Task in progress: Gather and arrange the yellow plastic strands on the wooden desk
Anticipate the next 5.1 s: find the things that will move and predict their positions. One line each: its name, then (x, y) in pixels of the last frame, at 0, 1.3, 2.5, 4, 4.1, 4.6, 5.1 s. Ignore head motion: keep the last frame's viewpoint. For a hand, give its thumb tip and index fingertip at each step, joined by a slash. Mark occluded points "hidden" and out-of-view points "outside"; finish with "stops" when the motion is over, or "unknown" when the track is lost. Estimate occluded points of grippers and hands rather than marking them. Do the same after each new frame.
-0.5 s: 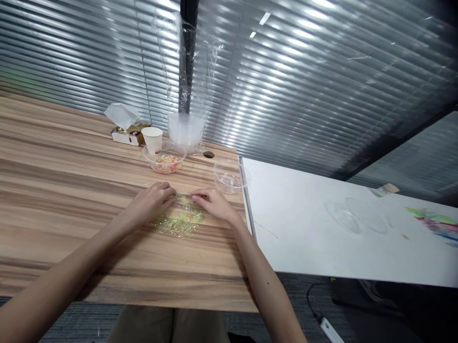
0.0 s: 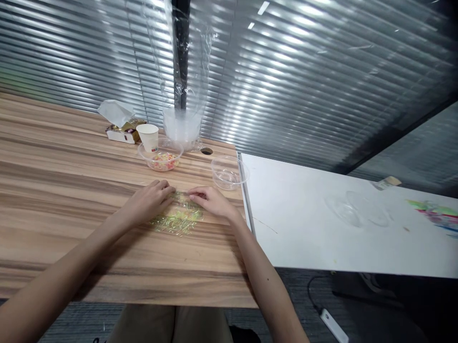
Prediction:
yellow-green plastic strands: (177, 216) (178, 216) (178, 217) (183, 208) (183, 208) (188, 216) (186, 218)
left hand: (172, 198)/(176, 195) (174, 200)/(177, 197) (176, 201)/(178, 197) (195, 225)/(207, 207) (197, 228)/(209, 210) (198, 229)/(209, 207) (200, 236)/(211, 215)
right hand: (190, 197)/(182, 196) (189, 199)/(182, 196) (189, 199)/(182, 197) (200, 182)/(192, 179) stops

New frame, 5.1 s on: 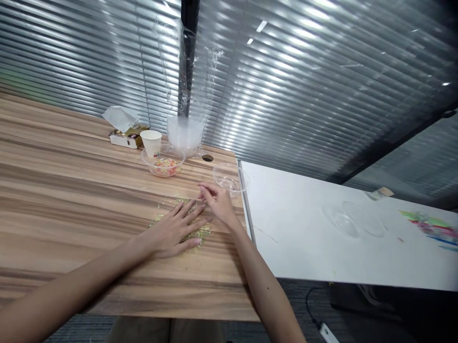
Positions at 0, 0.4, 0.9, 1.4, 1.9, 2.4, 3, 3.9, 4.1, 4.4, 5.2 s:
left hand: (201, 244)/(212, 222) (200, 238)/(208, 214) (197, 233)/(205, 210) (198, 237)/(208, 213) (200, 241)/(210, 217) (202, 247)/(212, 221) (199, 239)/(209, 213) (199, 237)/(207, 213) stops
right hand: (202, 188)/(195, 185) (202, 188)/(194, 185) (203, 188)/(195, 185) (202, 189)/(194, 186) (202, 190)/(194, 187) (200, 192)/(192, 189) (198, 193)/(191, 190) (196, 197)/(189, 198) (194, 200)/(187, 202) stops

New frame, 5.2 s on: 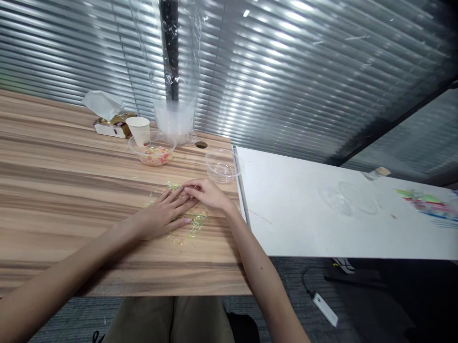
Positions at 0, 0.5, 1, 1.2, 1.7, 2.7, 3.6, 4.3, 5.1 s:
yellow-green plastic strands: (182, 215) (182, 215) (182, 216) (182, 217) (177, 220) (176, 221) (175, 222) (176, 219) (174, 218)
left hand: (190, 222)/(197, 200) (190, 221)/(199, 200) (189, 222)/(199, 200) (187, 221)/(199, 202) (183, 210)/(186, 208) (162, 221)/(167, 215) (162, 220)/(166, 219) (179, 246)/(175, 244) (158, 219)/(164, 223)
right hand: (184, 190)/(176, 190) (186, 191)/(177, 191) (186, 190)/(178, 190) (186, 188)/(179, 192) (192, 176)/(185, 176) (193, 176)/(186, 175) (193, 177)/(186, 178) (192, 176)/(186, 177) (177, 236)/(164, 224)

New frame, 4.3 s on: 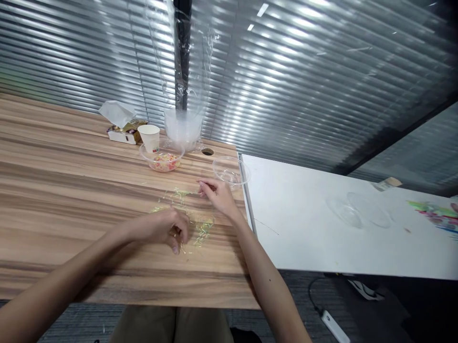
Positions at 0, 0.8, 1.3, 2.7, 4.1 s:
yellow-green plastic strands: (185, 225) (182, 225) (185, 224) (184, 224) (169, 223)
left hand: (187, 253)/(183, 251) (166, 224)/(172, 228) (177, 253)/(180, 233) (180, 230)/(181, 235) (149, 214)/(161, 207)
right hand: (201, 183)/(194, 183) (186, 243)/(173, 230) (195, 259)/(173, 242) (184, 310)/(170, 280) (160, 291)/(158, 248)

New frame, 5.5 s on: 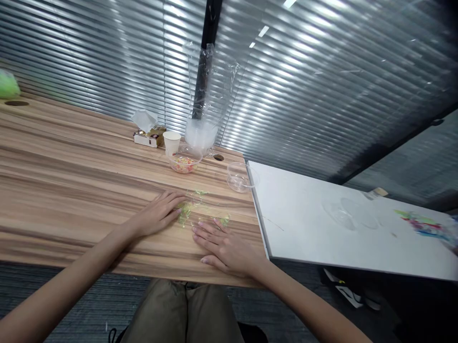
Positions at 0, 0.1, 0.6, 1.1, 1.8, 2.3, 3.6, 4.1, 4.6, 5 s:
left hand: (182, 210)/(191, 202) (182, 210)/(191, 203) (182, 210)/(190, 204) (183, 211)/(190, 203) (183, 209)/(192, 200) (182, 217)/(192, 199) (210, 282)/(229, 254) (212, 287)/(232, 260) (210, 279)/(228, 249) (215, 266)/(235, 236)
right hand: (202, 261)/(192, 238) (205, 261)/(195, 238) (213, 263)/(201, 247) (208, 262)/(196, 243) (211, 255)/(200, 239) (215, 261)/(202, 242) (239, 255)/(234, 230) (240, 272)/(231, 246) (231, 259)/(229, 262) (235, 240)/(227, 230)

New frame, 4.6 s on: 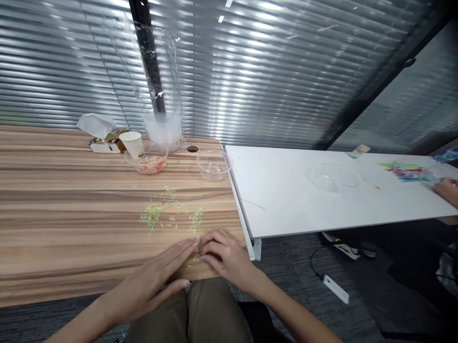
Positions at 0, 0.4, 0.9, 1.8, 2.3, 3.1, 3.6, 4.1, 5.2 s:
yellow-green plastic strands: (170, 218) (169, 216) (170, 214) (170, 208) stops
left hand: (181, 283)/(193, 249) (186, 268)/(202, 233) (173, 262)/(188, 228) (176, 248)/(187, 218) (173, 242)/(185, 214) (177, 235)/(187, 210) (178, 237)/(189, 211) (166, 264)/(181, 232) (176, 234)/(190, 215)
right hand: (202, 257)/(201, 261) (205, 237)/(197, 227) (203, 238)/(193, 231) (211, 241)/(198, 233) (205, 226)/(195, 220) (203, 227)/(196, 222) (200, 230)/(195, 226) (212, 243)/(201, 239) (152, 283)/(167, 243)

